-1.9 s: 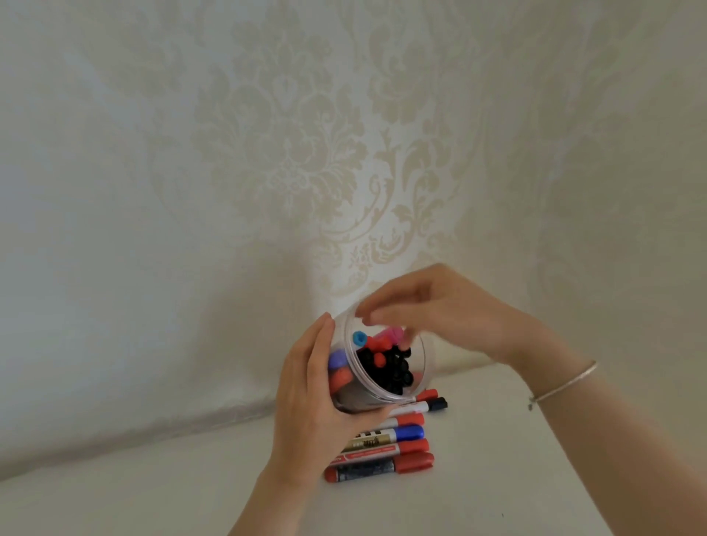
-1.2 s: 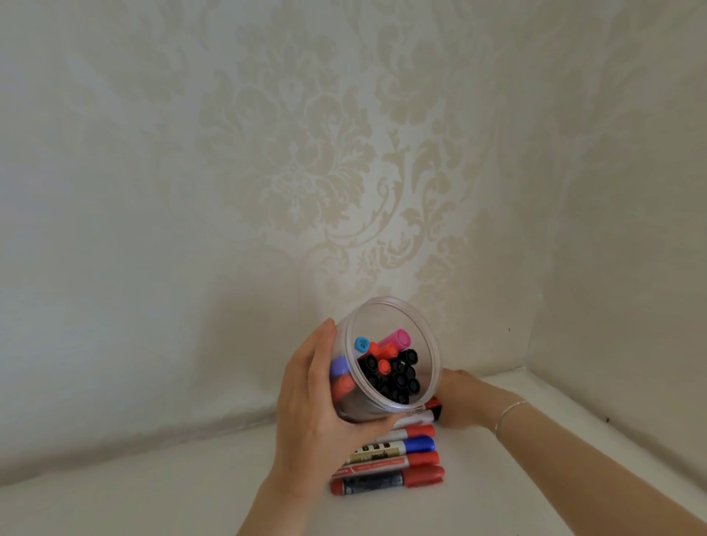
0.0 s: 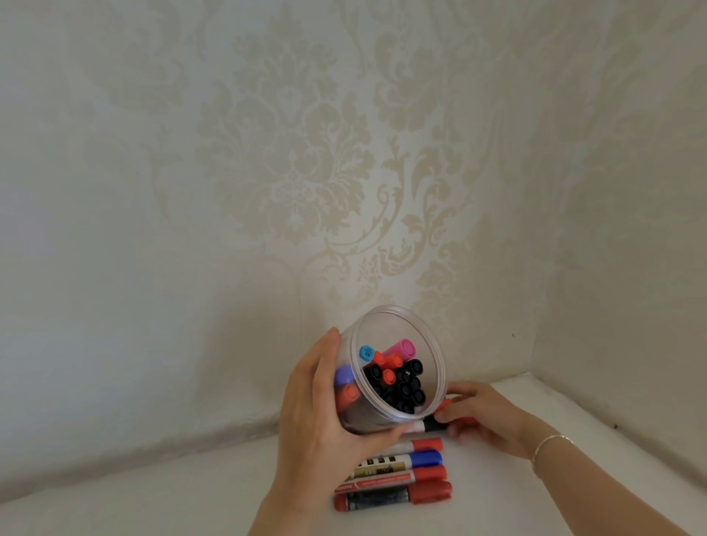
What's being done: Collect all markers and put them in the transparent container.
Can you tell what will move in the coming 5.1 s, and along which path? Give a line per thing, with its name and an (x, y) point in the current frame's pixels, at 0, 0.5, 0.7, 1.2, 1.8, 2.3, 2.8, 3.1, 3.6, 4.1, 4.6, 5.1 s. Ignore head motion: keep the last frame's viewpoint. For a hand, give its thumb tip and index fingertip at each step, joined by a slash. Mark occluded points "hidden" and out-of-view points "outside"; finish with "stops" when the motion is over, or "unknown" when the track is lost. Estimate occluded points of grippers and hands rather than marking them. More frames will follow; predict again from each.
transparent plastic container: (389, 369) (390, 370) (389, 369) (389, 370) (384, 365) (383, 369) (365, 356) (366, 358) (372, 362) (377, 376) (367, 381) (374, 362)
pair of red-capped white markers: (444, 407) (443, 408) (449, 380) (490, 244) (420, 296) (382, 326) stops
yellow double-ended marker: hidden hidden hidden hidden hidden hidden (412, 404) (432, 365) (489, 250) (389, 310) (359, 328) (359, 337)
left hand: (414, 419)/(334, 328) (411, 423)/(335, 329) (410, 424)/(334, 329) (412, 427)/(337, 330) (409, 419)/(328, 326) (414, 421)/(334, 326) (397, 405)/(313, 323) (398, 407)/(313, 323) (407, 415)/(321, 326) (410, 414)/(325, 325) (408, 417)/(325, 326) (404, 412)/(322, 327)
right hand: (438, 425)/(423, 402) (417, 394)/(410, 390) (432, 372)/(429, 374) (522, 215)/(517, 225) (424, 267)/(427, 272) (384, 272)/(386, 289) (430, 413)/(396, 398) (386, 403)/(368, 392) (466, 257)/(483, 243) (363, 320)/(366, 309) (351, 326)/(360, 323) (434, 476)/(398, 406)

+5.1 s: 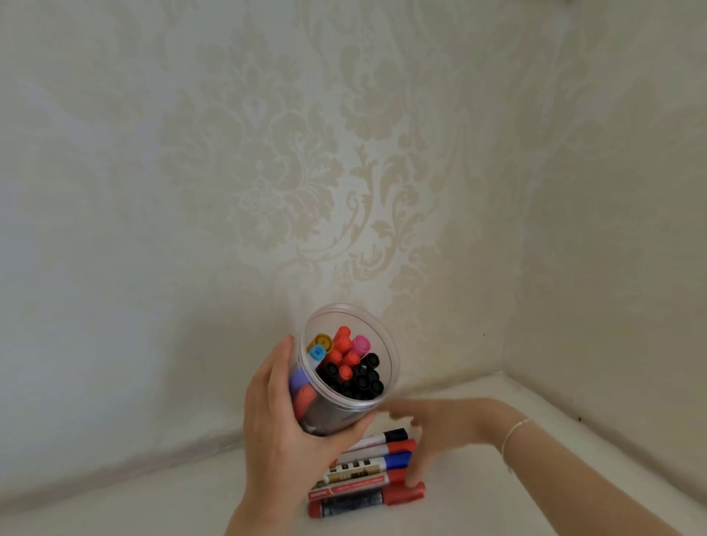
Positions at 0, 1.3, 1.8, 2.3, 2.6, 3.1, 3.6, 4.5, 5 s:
transparent plastic container: (344, 368) (348, 372) (347, 372) (350, 374) (351, 373) (350, 372) (345, 369) (343, 371) (326, 396)
pair of black-capped and red-capped markers: (373, 445) hidden hidden (406, 403) (434, 406) (412, 384) (438, 256) (368, 299) (341, 318)
blue-capped white marker: (365, 467) hidden (390, 423) (397, 414) (393, 420) (390, 410) (379, 439) stops
red-capped white marker: (361, 483) (368, 443) (378, 442) (387, 434) (374, 458) stops
right hand: (407, 478)/(373, 410) (385, 451)/(381, 418) (407, 439)/(396, 426) (420, 428)/(405, 401) (433, 408)/(411, 392) (409, 376)/(416, 374) (472, 238)/(487, 243) (382, 269)/(386, 272) (307, 321)/(314, 335)

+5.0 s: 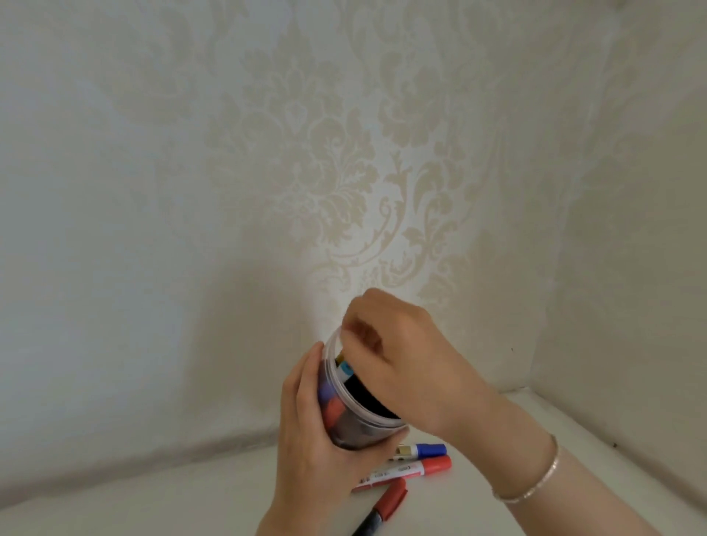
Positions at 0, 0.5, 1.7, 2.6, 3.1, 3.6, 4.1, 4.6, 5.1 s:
transparent plastic container: (356, 403) (361, 379) (360, 377) (363, 380) (363, 387) (365, 387) (355, 375) (349, 377) (363, 382)
pair of black-capped and red-capped markers: (375, 323) (344, 340) stops
blue-capped white marker: (414, 452) (414, 452) (413, 424) (379, 325) (355, 350) (358, 355) (421, 274) (357, 317) (371, 324)
red-capped white marker: (402, 471) (402, 471) (424, 404) (411, 281) (363, 318) (329, 347) (305, 355) stops
left hand: (410, 438)/(321, 335) (397, 435)/(316, 341) (394, 425)/(310, 338) (397, 425)/(309, 337) (390, 430)/(309, 342) (399, 430)/(310, 341) (390, 422)/(300, 338) (391, 421)/(298, 335) (394, 430)/(309, 338)
right hand: (341, 328)/(347, 341) (430, 337)/(422, 332) (416, 409)/(412, 405) (417, 272)/(411, 277) (371, 323)/(344, 323) (350, 322)/(353, 342) (418, 276)/(433, 260) (378, 324)/(367, 322) (379, 328)/(374, 321)

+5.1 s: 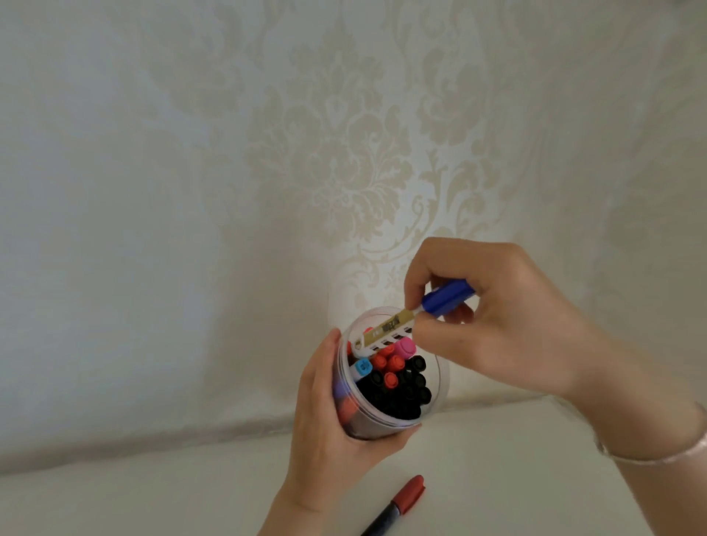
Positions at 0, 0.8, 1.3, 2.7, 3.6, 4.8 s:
transparent plastic container: (390, 376) (402, 378) (404, 397) (388, 416) (389, 407) (390, 410)
blue-capped white marker: (413, 317) (437, 286) (428, 306) (375, 366) stops
dark marker with red cap: (394, 507) (394, 507) (394, 507) (394, 507) (367, 501) (401, 351)
left hand: (418, 425)/(338, 330) (435, 429)/(341, 327) (433, 470)/(385, 333) (432, 472)/(375, 386) (423, 468)/(365, 383) (433, 483)/(358, 344)
right hand: (415, 323)/(412, 315) (424, 289)/(418, 277) (415, 317)/(403, 318) (407, 382)/(416, 385) (405, 482)/(384, 459) (405, 348)/(396, 343)

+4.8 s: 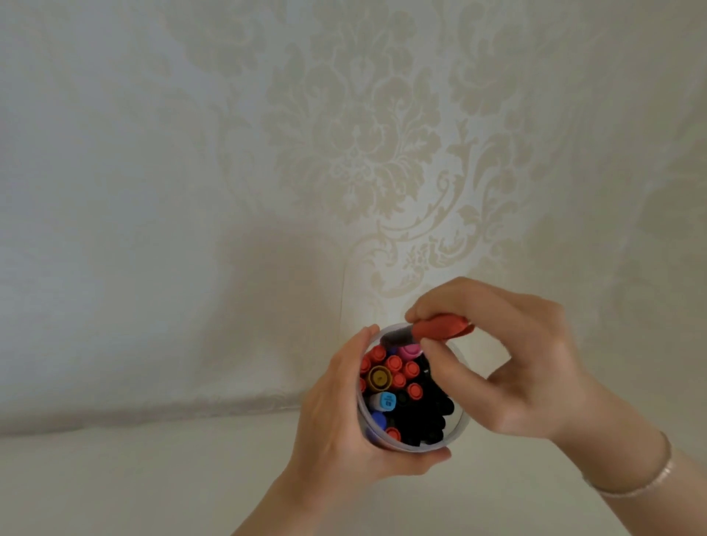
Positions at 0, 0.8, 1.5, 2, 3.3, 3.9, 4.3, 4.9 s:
transparent plastic container: (410, 391) (409, 399) (413, 396) (405, 399) (401, 390) (387, 398) (387, 397) (399, 393)
dark marker with red cap: (426, 330) (405, 342) (422, 336) (422, 389) (402, 415) (389, 418) (384, 414) hidden
left hand: (452, 467)/(379, 322) (443, 449)/(374, 327) (438, 461)/(387, 324) (440, 470)/(389, 327) (438, 451)/(383, 326) (445, 458)/(387, 322) (439, 457)/(386, 317) (436, 414)/(370, 312)
right hand: (431, 327)/(421, 322) (405, 340)/(386, 343) (431, 337)/(400, 350) (432, 375)/(396, 379) (419, 414)/(387, 412) (381, 394)/(396, 391) (383, 398)/(394, 396) (469, 287)/(491, 290)

